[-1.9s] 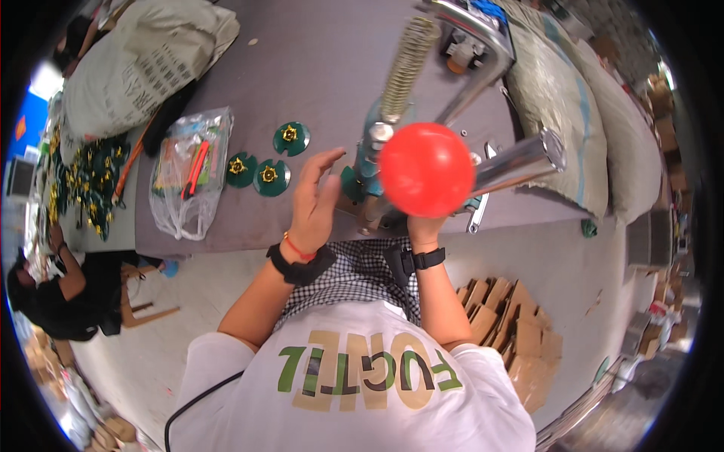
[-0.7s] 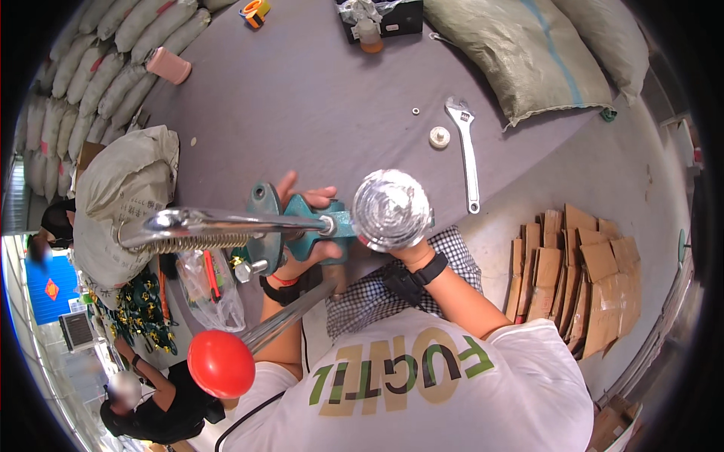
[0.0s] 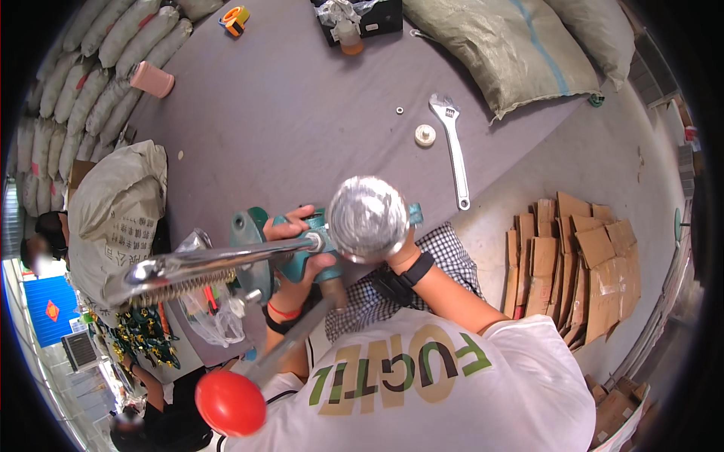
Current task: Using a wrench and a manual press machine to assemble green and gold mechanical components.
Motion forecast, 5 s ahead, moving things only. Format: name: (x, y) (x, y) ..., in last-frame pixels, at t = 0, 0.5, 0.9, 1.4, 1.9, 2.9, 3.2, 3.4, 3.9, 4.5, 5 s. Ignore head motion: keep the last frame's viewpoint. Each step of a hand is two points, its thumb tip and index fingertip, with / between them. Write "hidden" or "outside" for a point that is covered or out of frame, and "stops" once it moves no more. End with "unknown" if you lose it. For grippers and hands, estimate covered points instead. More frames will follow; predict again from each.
teal manual press with red-knobbed lever: (315, 241) (292, 245) (319, 238) (320, 238) (318, 236) (315, 227) (353, 196) (390, 159) (418, 135) (418, 144) (427, 134)
green disc with gold fitting: (306, 250) (306, 250) (306, 250) (306, 250) (306, 250) (306, 250) (306, 250) (306, 250) (336, 227) (326, 229) (338, 222)
left hand: (342, 265)/(298, 227) (334, 265)/(289, 228) (334, 262)/(284, 232) (325, 262)/(275, 230) (324, 263)/(276, 227) (327, 251)/(286, 214) (310, 253)/(269, 205) (299, 262)/(274, 232) (346, 228)/(321, 210) (335, 231)/(318, 217) (347, 223)/(332, 207)
right hand: (353, 225)/(360, 214) (354, 225)/(366, 220) (359, 223)/(358, 205) (358, 218)/(365, 217) (357, 218)/(365, 218) (359, 220)/(360, 205) (388, 206)/(390, 187) (396, 208)/(398, 200) (419, 201)/(421, 182) (425, 194)/(421, 185) (430, 191)/(427, 175)

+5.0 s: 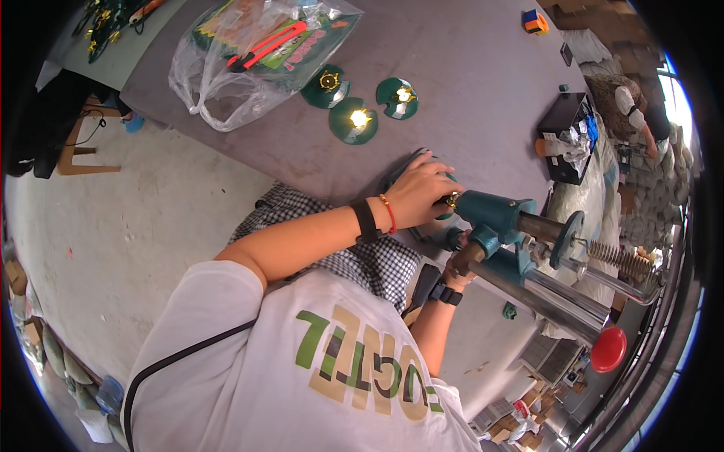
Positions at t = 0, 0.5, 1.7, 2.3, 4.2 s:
teal manual press with red-knobbed lever: (500, 229) (487, 222) (488, 217) (487, 213) hidden
left hand: (448, 210)/(460, 192) (439, 212)/(451, 192) (434, 210)/(445, 190) (512, 191)/(522, 175) (584, 376)/(591, 353)

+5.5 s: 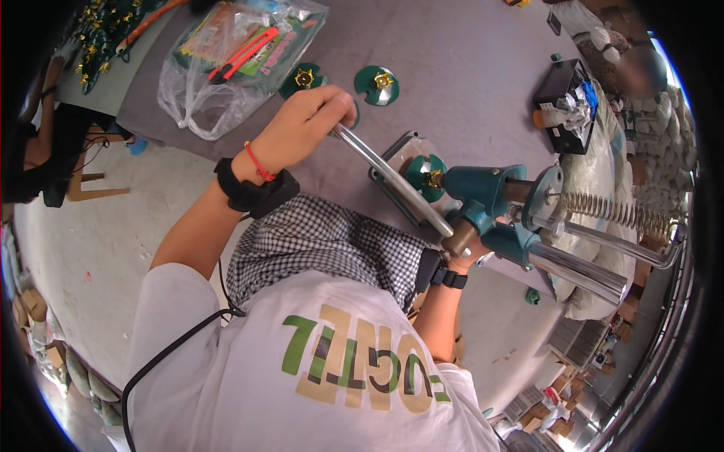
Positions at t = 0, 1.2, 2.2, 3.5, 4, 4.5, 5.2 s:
teal manual press with red-knobbed lever: (489, 206) (485, 201) (479, 198) (460, 190) (468, 186) (472, 191) (476, 200)
silver adjustable wrench: (484, 259) (484, 259) (484, 259) (518, 257) (534, 262) (607, 348) (564, 307)
left hand: (347, 101)/(349, 118) (358, 128)/(371, 130) (349, 134)/(364, 138) (339, 124)/(354, 127) stops
right hand: (466, 214)/(474, 209) (471, 213)/(481, 207) (471, 211)/(468, 214) (509, 271)/(505, 266) (503, 288)/(508, 277) (573, 338)/(574, 326) (537, 313)/(530, 299)

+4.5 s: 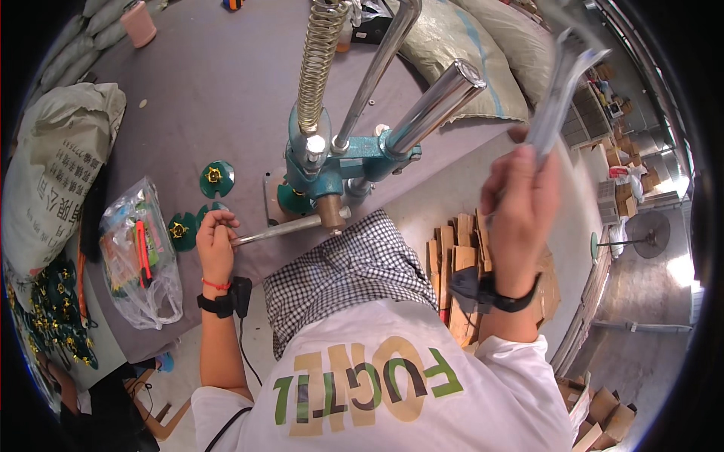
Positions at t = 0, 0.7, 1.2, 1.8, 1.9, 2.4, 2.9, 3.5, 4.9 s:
teal manual press with red-knobbed lever: (342, 156) (348, 159) (351, 164) (335, 168) (337, 169) (342, 172) (345, 174) (345, 171) (352, 169)
silver adjustable wrench: (551, 119) (483, 140) (473, 181) (462, 175) (466, 167) (456, 162) (455, 163) (430, 175) (454, 164)
right hand: (505, 156)/(498, 145) (466, 173)/(453, 169) (478, 176)/(463, 171) (466, 187)/(464, 177) (472, 178)/(469, 165) (461, 172)/(469, 165) (457, 174)/(468, 168) (427, 183)/(427, 193) (458, 174)/(471, 169)

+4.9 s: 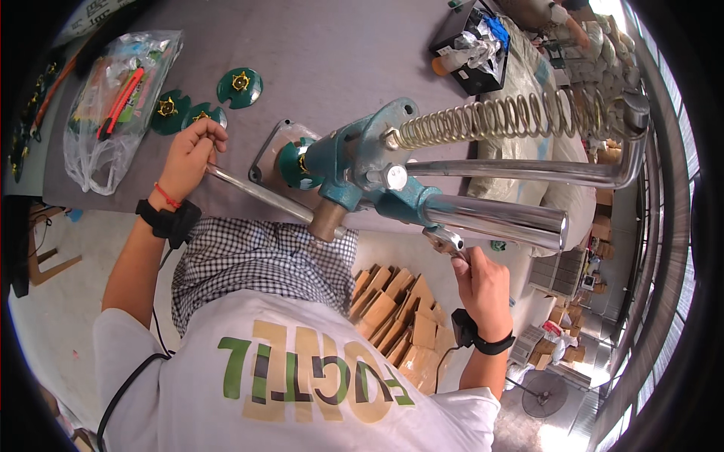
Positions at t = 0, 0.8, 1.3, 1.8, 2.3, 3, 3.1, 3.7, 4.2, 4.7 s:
teal manual press with red-knobbed lever: (368, 179) (363, 181) (371, 175) (366, 176) (374, 171) (371, 173) (370, 173) (357, 174) (368, 153) (376, 161)
silver adjustable wrench: (458, 251) (455, 255) (477, 248) (476, 249) (468, 251) (462, 247) (462, 245) (426, 234) (423, 247) (435, 241)
right hand: (454, 260)/(467, 264) (447, 264)/(459, 264) (473, 261)/(496, 268) (466, 261)/(493, 271) (460, 264)/(481, 272) (454, 256)/(470, 258) (452, 256)/(467, 255) (418, 234)/(409, 231) (417, 257)/(425, 264) (427, 247)/(442, 256)

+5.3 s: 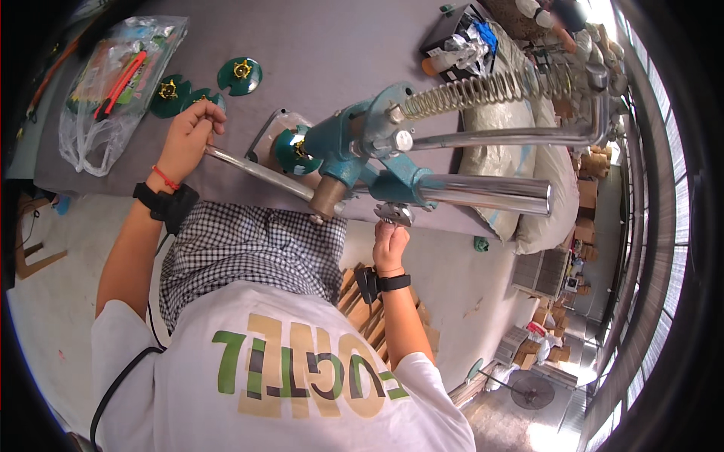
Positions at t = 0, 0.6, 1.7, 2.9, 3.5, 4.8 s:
silver adjustable wrench: (394, 218) (404, 233) (423, 234) (425, 235) (414, 227) (423, 232)
right hand: (385, 220)/(378, 219) (398, 241)/(399, 235) (417, 241)/(432, 250) (416, 242)/(434, 248) (396, 229)/(413, 237) (413, 239)/(431, 249)

